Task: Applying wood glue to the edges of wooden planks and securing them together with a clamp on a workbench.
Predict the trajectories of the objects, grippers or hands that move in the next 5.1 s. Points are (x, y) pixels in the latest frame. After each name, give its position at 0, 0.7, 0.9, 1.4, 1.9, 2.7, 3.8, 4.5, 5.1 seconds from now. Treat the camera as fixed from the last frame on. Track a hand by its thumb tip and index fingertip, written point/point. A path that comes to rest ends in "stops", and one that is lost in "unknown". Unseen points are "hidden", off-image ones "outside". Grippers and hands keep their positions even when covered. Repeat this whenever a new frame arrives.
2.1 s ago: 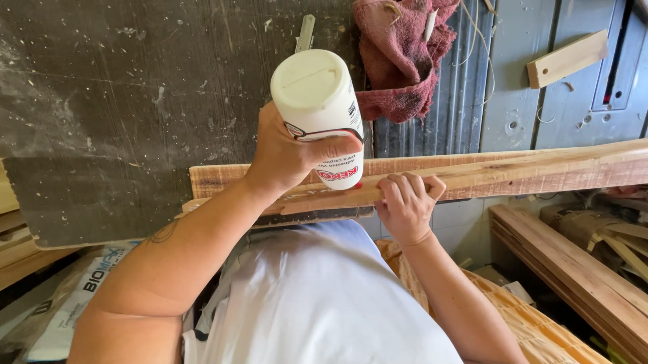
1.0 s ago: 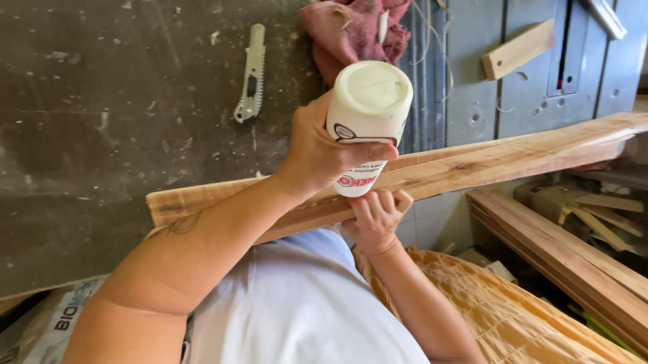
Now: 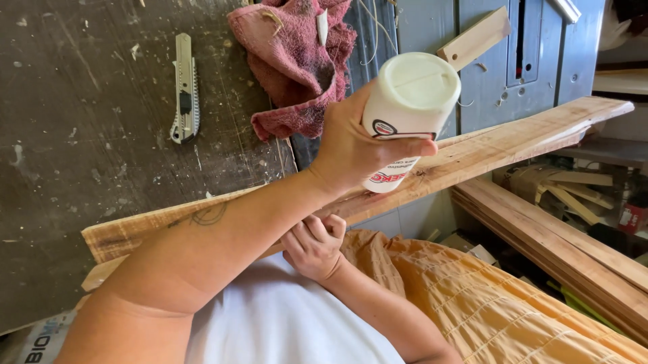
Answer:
white glue bottle with red nozzle: (406, 121) (449, 107) (453, 91) (507, 78) (436, 92) (58, 121) outside outside outside
long light wooden plank with a split: (400, 191) (412, 184) (417, 181) (416, 179) (413, 180) (363, 194) (320, 212) (311, 217) (325, 211)
left hand: (431, 149)/(416, 98) (468, 137)/(454, 77) (481, 116)/(462, 64) (534, 100)/(512, 60) (462, 116)/(445, 76) (32, 92)/(52, 96) outside outside (36, 293)/outside
right hand: (299, 232)/(292, 238) (302, 226)/(300, 245) (293, 225)/(298, 245) (291, 235)/(300, 255) (294, 217)/(291, 230) (295, 236)/(284, 232) (295, 233)/(285, 228) (286, 228)/(282, 229) (280, 223)/(272, 214)

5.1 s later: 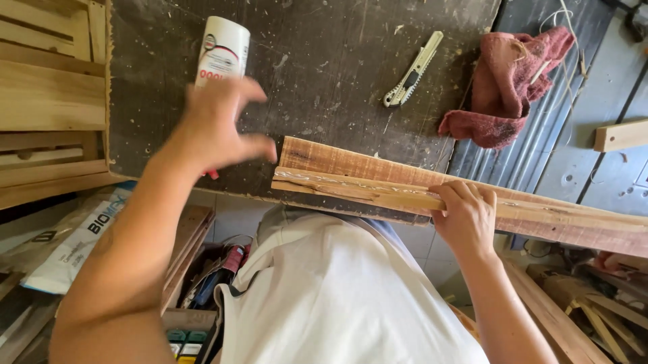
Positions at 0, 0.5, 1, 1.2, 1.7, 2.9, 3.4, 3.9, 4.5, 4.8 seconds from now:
long light wooden plank with a split: (486, 206) (496, 202) (496, 197) (493, 195) (483, 191) (458, 192) (471, 194) (511, 207) (547, 248) (551, 247)
left hand: (282, 161)/(262, 92) (295, 179)/(285, 169) (295, 171)/(288, 159) (286, 167)/(292, 155) (287, 162)/(283, 151) (298, 170)/(287, 154) (307, 174)/(298, 157) (317, 189)/(309, 180) (339, 271)/(333, 267) (337, 265)/(328, 263)
right hand: (430, 202)/(432, 191) (436, 199)/(434, 188) (436, 193)/(431, 182) (424, 193)/(427, 177) (400, 183)/(409, 176) (371, 185)/(374, 171) (363, 187)/(371, 173) (389, 226)/(402, 220) (435, 247)/(420, 224) (438, 245)/(418, 219)

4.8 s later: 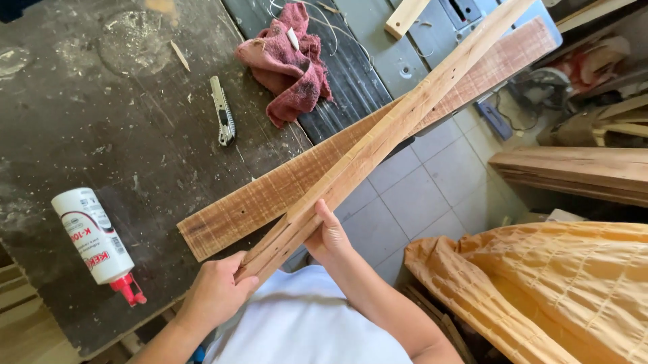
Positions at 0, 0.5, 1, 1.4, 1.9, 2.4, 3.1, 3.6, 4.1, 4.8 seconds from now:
white glue bottle with red nozzle: (95, 241) (95, 241) (95, 241) (95, 237) (139, 197) (110, 186) (117, 203) (117, 203) (127, 180) (337, 153)
long light wooden plank with a split: (390, 131) (357, 136) (353, 140) (350, 141) (347, 133) (337, 148) (332, 150) (341, 151) (338, 152) (360, 139)
left hand: (253, 279)/(238, 284) (229, 268)/(213, 269) (213, 252)/(213, 226) (115, 222)/(81, 238) (147, 182)/(156, 184) (161, 204)/(132, 186) (210, 267)/(207, 257) (183, 269)/(201, 244) (148, 167)/(135, 162) (344, 190)/(349, 137)
right hand: (319, 201)/(306, 195) (300, 193)/(287, 185) (298, 191)/(287, 181) (294, 192)/(283, 180) (290, 177)/(287, 180) (299, 179)/(294, 176) (300, 183)/(286, 192) (305, 189)/(293, 204) (302, 179)/(286, 188) (303, 182)/(302, 170)

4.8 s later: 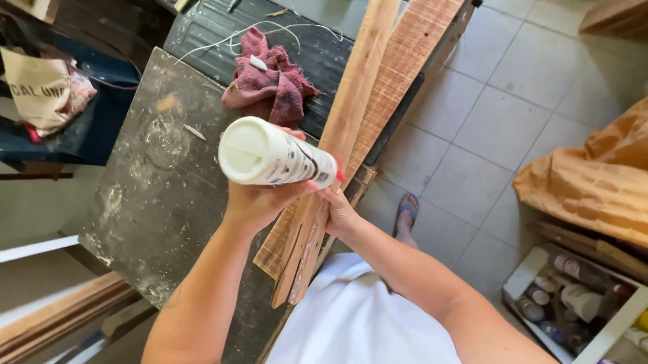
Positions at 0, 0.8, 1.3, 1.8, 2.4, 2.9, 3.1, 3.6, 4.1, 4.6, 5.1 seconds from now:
white glue bottle with red nozzle: (278, 155) (303, 141) (315, 134) (324, 111) (334, 93) (348, 96) (347, 89) (349, 57) (360, 11) (364, 26) outside
long light wooden plank with a split: (347, 111) (348, 114) (353, 104) (357, 95) (365, 79) (367, 75) (366, 74) (366, 68) (373, 52) (374, 48) (377, 43)
left hand: (317, 180)/(293, 130) (328, 160)/(306, 126) (344, 154)/(315, 120) (349, 132)/(318, 96) (357, 118)/(324, 80) (364, 127)/(356, 78) (360, 116)/(343, 71) (367, 89)/(337, 47) (379, 49)/outside (374, 63)/(337, 15) (385, 25)/outside

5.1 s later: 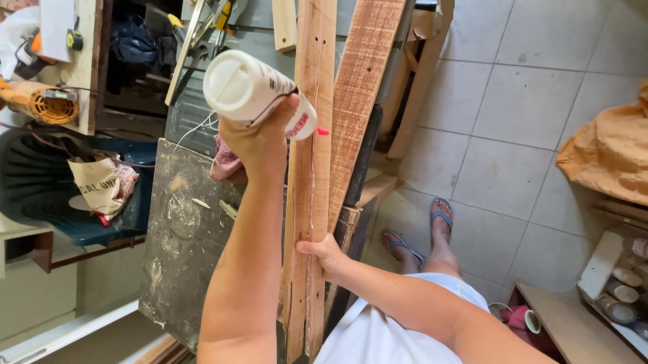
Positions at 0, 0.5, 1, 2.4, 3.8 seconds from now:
white glue bottle with red nozzle: (259, 95) (278, 50) (305, 22) (280, 96) (215, 300)
long light wooden plank with a split: (316, 101) (319, 103) (317, 107) (313, 110) (308, 115)
left hand: (298, 100)/(251, 77) (309, 58)/(270, 43) (328, 35)/(292, 21) (311, 110)/(261, 84) (229, 182)/(208, 159)

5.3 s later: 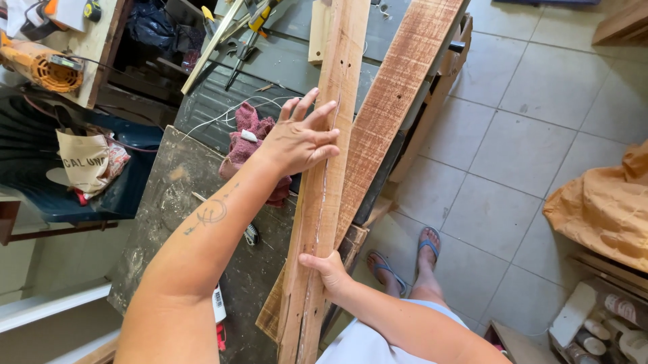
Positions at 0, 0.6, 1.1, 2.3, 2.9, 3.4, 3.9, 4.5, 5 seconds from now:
long light wooden plank with a split: (334, 126) (330, 136) (325, 145) (309, 148) (309, 170) (291, 223) (297, 243) stops
left hand: (338, 152)/(337, 138) (334, 198)/(331, 161) (319, 245)/(298, 230) (294, 256)/(277, 231) (272, 310)/(252, 263) outside/(224, 360) outside outside/(238, 348) outside/(252, 347)
right hand: (300, 256)/(301, 242) (296, 256)/(301, 242) (293, 257)/(299, 246) (325, 231)/(330, 206) (319, 191)/(285, 189) (328, 232)/(298, 201) (356, 227)/(320, 203) (321, 297)/(275, 274) (317, 293)/(276, 275)

